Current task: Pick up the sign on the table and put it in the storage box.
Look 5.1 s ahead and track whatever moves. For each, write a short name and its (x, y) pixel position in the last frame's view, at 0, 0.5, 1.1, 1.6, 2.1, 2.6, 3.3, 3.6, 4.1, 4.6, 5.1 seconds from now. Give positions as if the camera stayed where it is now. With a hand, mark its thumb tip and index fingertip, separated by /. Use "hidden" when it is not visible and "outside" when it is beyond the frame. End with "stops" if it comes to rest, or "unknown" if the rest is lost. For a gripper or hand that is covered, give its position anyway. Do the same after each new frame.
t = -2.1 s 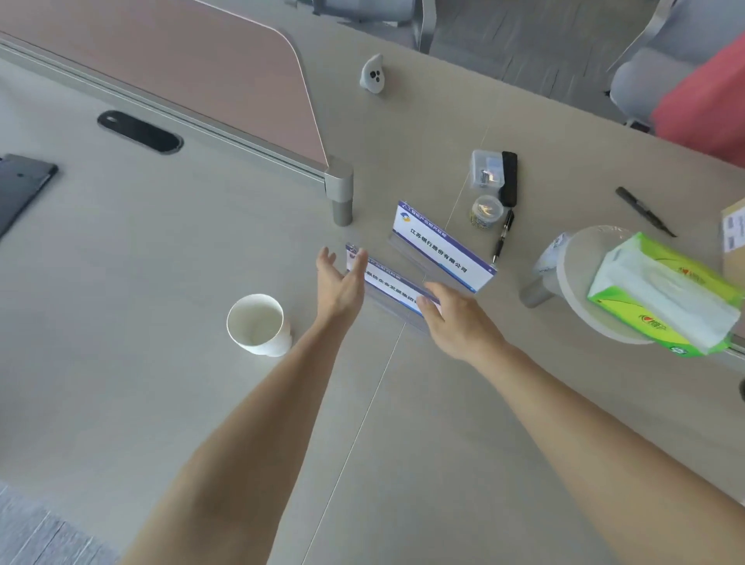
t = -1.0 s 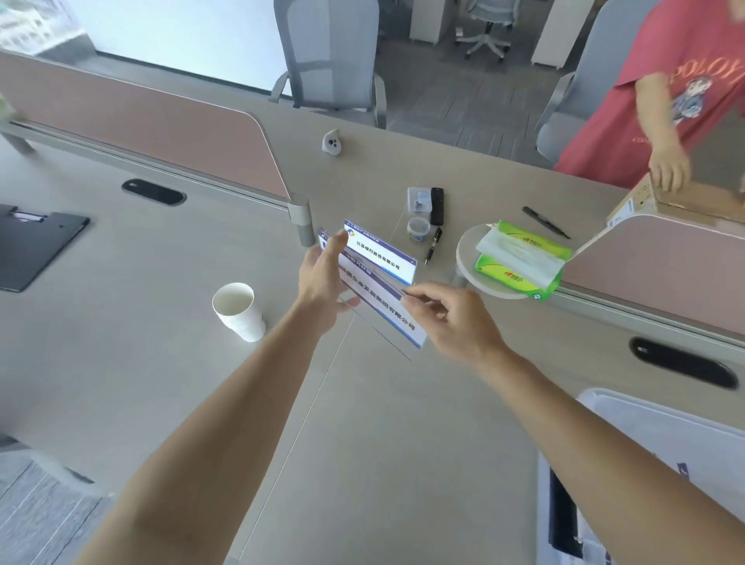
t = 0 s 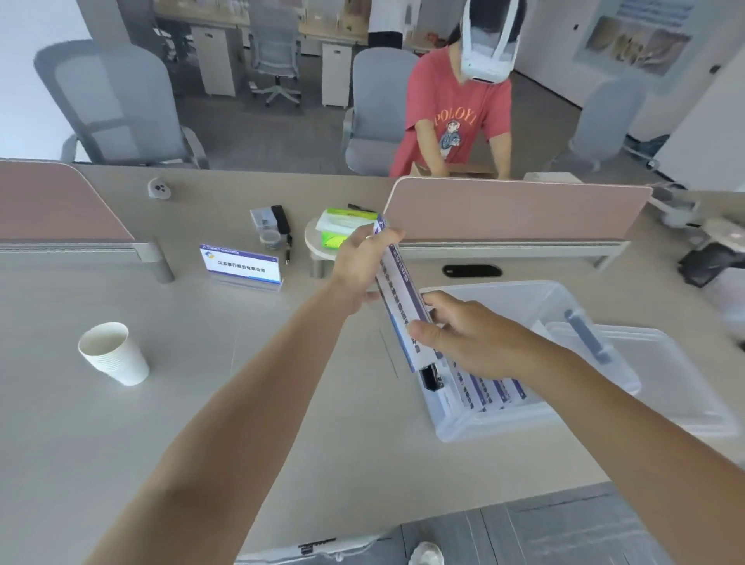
blue and white acrylic name sign: (403, 297) (557, 319) (553, 330) (522, 353) (509, 367) (505, 366) (505, 367) (504, 367) (512, 377) (512, 377) hidden
left hand: (401, 233)/(394, 233) (595, 256)/(574, 253) (560, 270)/(546, 281) (517, 302)/(512, 313) (503, 316)/(494, 328) (503, 306)/(490, 323) (507, 307)/(498, 323) (505, 310)/(499, 323) (492, 276)/(488, 287) (387, 283)/(391, 301) (266, 325)/(273, 353)
right hand: (406, 323)/(414, 309) (569, 302)/(571, 310) (567, 311)/(575, 315) (536, 335)/(534, 336) (527, 348)/(525, 351) (526, 352)/(530, 358) (528, 353)/(534, 358) (524, 353)/(532, 359) (516, 290)/(531, 297) (438, 289)/(446, 296) (337, 325)/(353, 328)

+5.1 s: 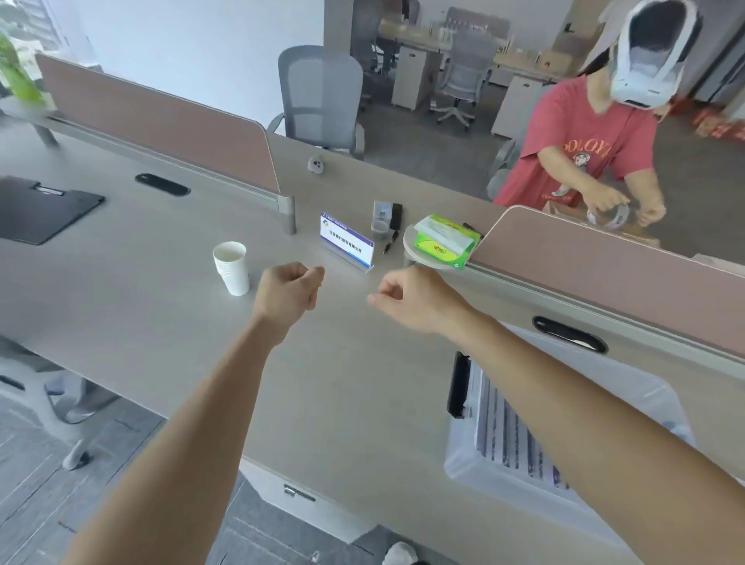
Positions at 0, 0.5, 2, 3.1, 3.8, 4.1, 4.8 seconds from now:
blue and white acrylic name sign: (347, 241) (347, 241) (343, 239) (356, 207) (393, 217) (446, 256) outside
left hand: (319, 272)/(312, 293) (286, 218)/(290, 229) (338, 215)/(329, 223) (338, 170)/(316, 188) (370, 172)/(363, 187) (448, 207)/(433, 218) outside
right hand: (371, 294)/(385, 305) (360, 247)/(366, 257) (363, 247)/(362, 243) (395, 187)/(379, 204) (436, 196)/(418, 214) (436, 260)/(453, 270) outside

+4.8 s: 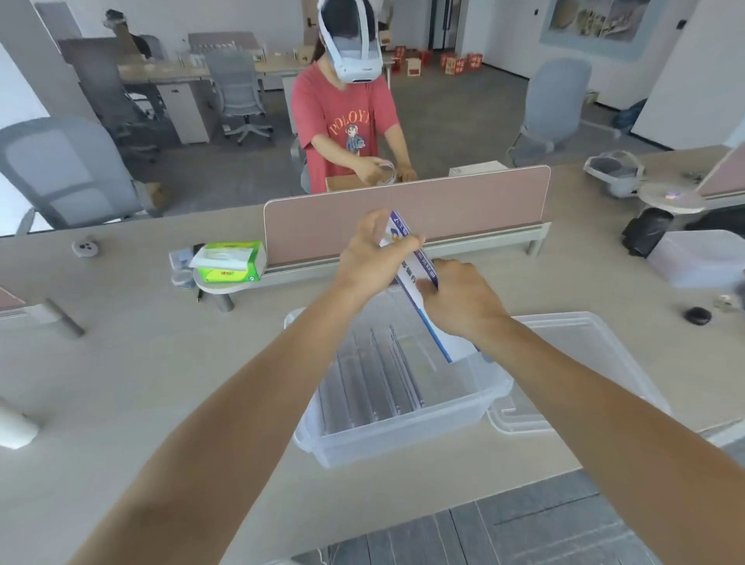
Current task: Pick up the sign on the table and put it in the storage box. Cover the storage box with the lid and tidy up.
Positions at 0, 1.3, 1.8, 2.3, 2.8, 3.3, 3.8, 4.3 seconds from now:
blue and white acrylic name sign: (426, 289) (438, 356) (429, 358) (427, 358) (428, 359) (428, 357) (441, 369) (441, 369)
left hand: (421, 230)/(404, 217) (423, 309)/(419, 325) (421, 309)/(416, 326) (417, 306)/(409, 328) (418, 308)/(412, 326) (411, 306)/(399, 317) (416, 291)/(406, 304) (535, 285)/(519, 295)
right hand: (425, 277)/(432, 293) (437, 351)/(438, 358) (428, 356)/(431, 362) (425, 357)/(428, 364) (428, 360)/(429, 365) (429, 362)/(432, 365) (440, 309)/(450, 325) (580, 298)/(584, 307)

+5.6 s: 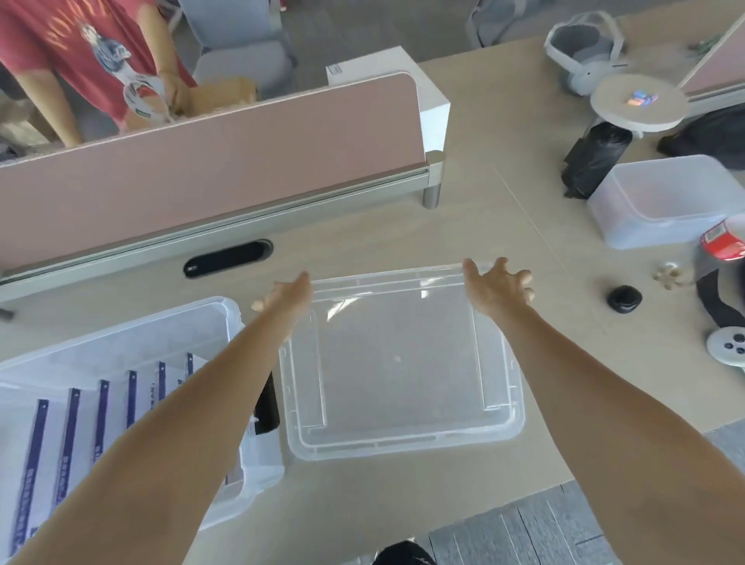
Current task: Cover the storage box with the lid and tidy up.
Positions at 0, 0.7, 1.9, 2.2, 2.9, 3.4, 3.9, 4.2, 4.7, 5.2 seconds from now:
clear plastic box lid: (398, 359) (391, 282) (151, 354) (37, 445) (74, 457) (124, 430) (199, 395) (214, 386) (206, 383) (207, 383)
left hand: (302, 271)/(283, 289) (276, 273)/(272, 265) outside/(21, 429) outside outside outside (64, 429)/(73, 436) (78, 395)/(91, 421) (74, 400)/(57, 419) (78, 395)/(76, 413)
right hand: (473, 260)/(501, 267) (510, 275)/(514, 284) (316, 319)/(339, 327) (219, 394)/(252, 393) (237, 414)/(269, 402) (280, 394)/(306, 387) (350, 360)/(368, 361) (338, 315)/(372, 323) (334, 302)/(370, 315) (315, 314)/(358, 320)

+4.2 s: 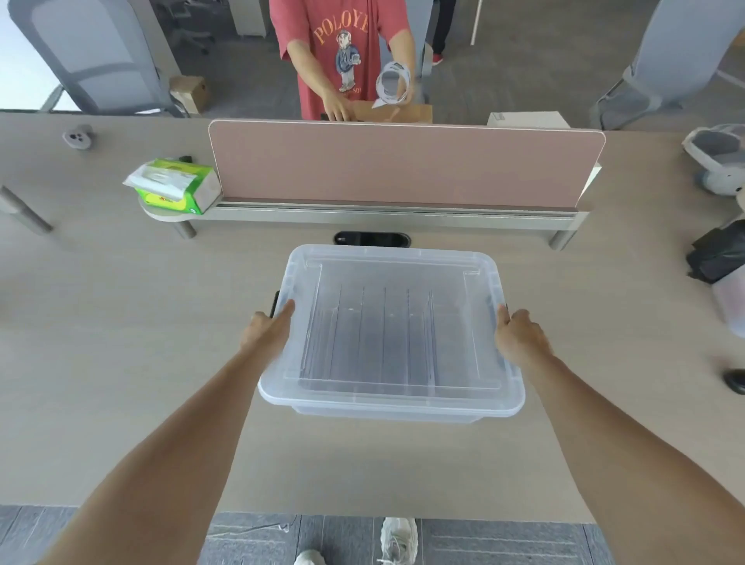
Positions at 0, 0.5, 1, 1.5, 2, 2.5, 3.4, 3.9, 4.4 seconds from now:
clear plastic box lid: (392, 327) (395, 321) (394, 321) (397, 321) (384, 323) (390, 311) stops
left hand: (290, 301)/(277, 327) (287, 303)/(269, 314) (285, 302)/(272, 316) (288, 300)/(275, 311) (313, 290)/(279, 283) (352, 259)/(336, 231) (370, 328)/(357, 287) (375, 319)/(363, 279) (347, 306)/(330, 273)
right hand: (501, 305)/(517, 323) (500, 294)/(518, 315) (480, 298)/(509, 316) (466, 290)/(511, 315) (449, 291)/(505, 287) (422, 269)/(439, 242) (419, 337)/(431, 296) (420, 325)/(431, 288) (421, 318)/(434, 298)

